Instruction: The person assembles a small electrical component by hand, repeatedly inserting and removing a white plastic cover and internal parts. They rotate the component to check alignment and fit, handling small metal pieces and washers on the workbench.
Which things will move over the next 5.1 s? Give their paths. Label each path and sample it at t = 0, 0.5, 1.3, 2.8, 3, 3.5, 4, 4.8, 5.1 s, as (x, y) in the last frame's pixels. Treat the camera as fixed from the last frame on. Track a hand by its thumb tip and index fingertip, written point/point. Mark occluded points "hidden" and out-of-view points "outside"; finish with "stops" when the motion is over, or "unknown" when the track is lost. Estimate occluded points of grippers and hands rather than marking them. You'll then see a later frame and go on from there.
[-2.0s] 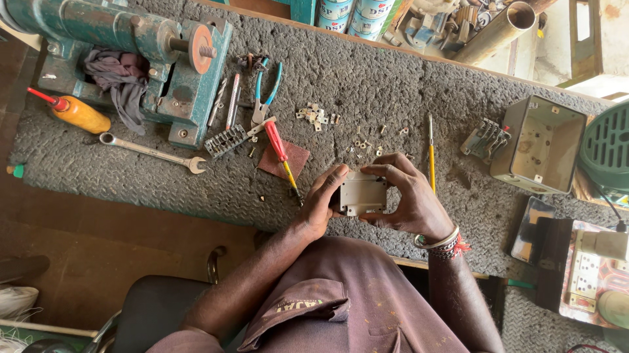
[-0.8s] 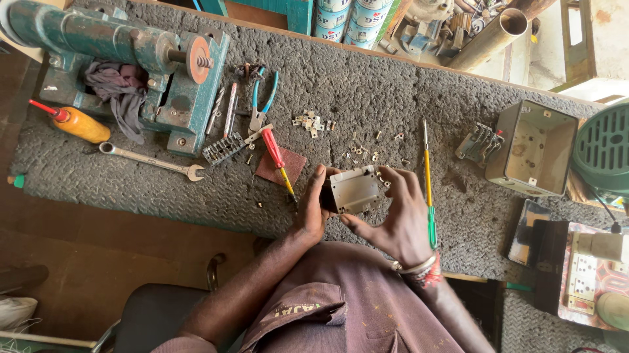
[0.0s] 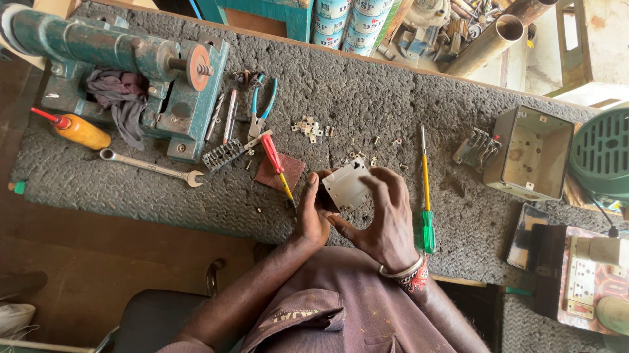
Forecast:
off-white rectangular cover plate: (348, 184) (350, 185) (389, 197) (359, 210) (358, 207) (360, 211) (358, 214) (365, 209) (362, 209)
black contactor body with metal core: (339, 191) (340, 191) (347, 198) hidden hidden hidden hidden (349, 207) (348, 207)
left hand: (310, 176)/(329, 174) (310, 178)/(332, 177) (315, 178)/(335, 183) (331, 175)/(354, 191) (329, 176)/(350, 186) stops
right hand: (332, 218)/(364, 176) (336, 210)/(365, 186) (385, 218)/(392, 162) (368, 237)/(369, 185) (366, 235)/(369, 185) (369, 238)/(369, 189) (367, 239)/(367, 194) (377, 201)/(375, 188) (374, 208)/(372, 189)

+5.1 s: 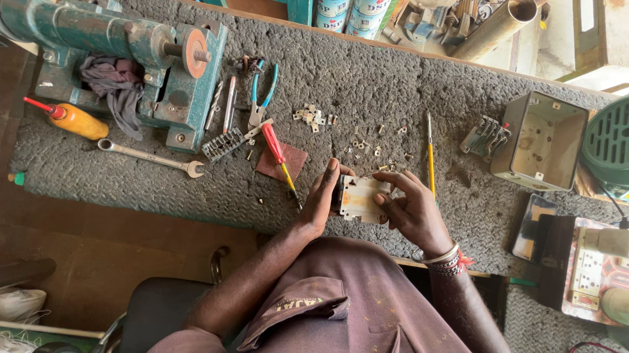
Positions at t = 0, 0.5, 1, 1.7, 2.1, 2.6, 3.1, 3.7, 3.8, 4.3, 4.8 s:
off-white rectangular cover plate: (366, 199) (377, 202) (401, 184) (366, 213) (375, 209) (370, 205) (379, 199) (348, 168) (349, 167) (347, 168) (360, 163)
black contactor body with metal core: (351, 197) (351, 197) (354, 193) (329, 180) (323, 166) (331, 163) (329, 160) (337, 175) stops
left hand: (331, 165)/(350, 179) (331, 163)/(352, 181) (324, 164)/(346, 178) (292, 157)/(315, 166) (288, 163)/(304, 157) (302, 168)/(310, 158) (303, 169)/(308, 156) (315, 168)/(328, 158) stops
right hand: (377, 198)/(376, 178) (405, 193)/(398, 186) (419, 213)/(418, 202) (358, 198)/(354, 195) (359, 220)/(390, 196) (358, 220)/(377, 183) (367, 217)/(394, 167) (342, 190)/(380, 124) (343, 190)/(381, 125) (343, 197)/(385, 130) (351, 188)/(407, 141)

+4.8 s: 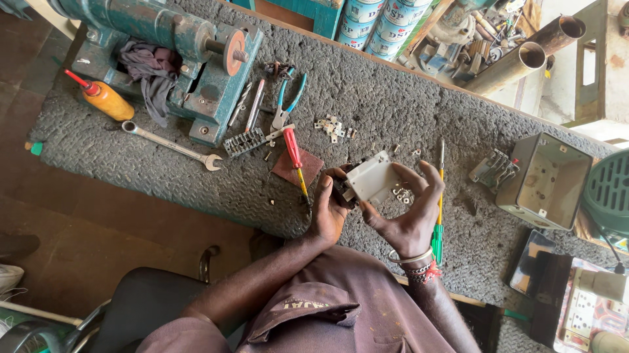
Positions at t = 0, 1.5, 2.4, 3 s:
off-white rectangular cover plate: (372, 178) (357, 184) (356, 207) (372, 245)
black contactor body with metal core: (350, 188) (351, 185) (354, 196) (372, 217)
left hand: (325, 179)/(341, 173) (353, 190)/(343, 176) (349, 213)/(349, 188) (372, 249)/(371, 207)
right hand: (360, 202)/(421, 163) (346, 209)/(398, 170) (378, 214)/(374, 186) (388, 245)/(396, 184)

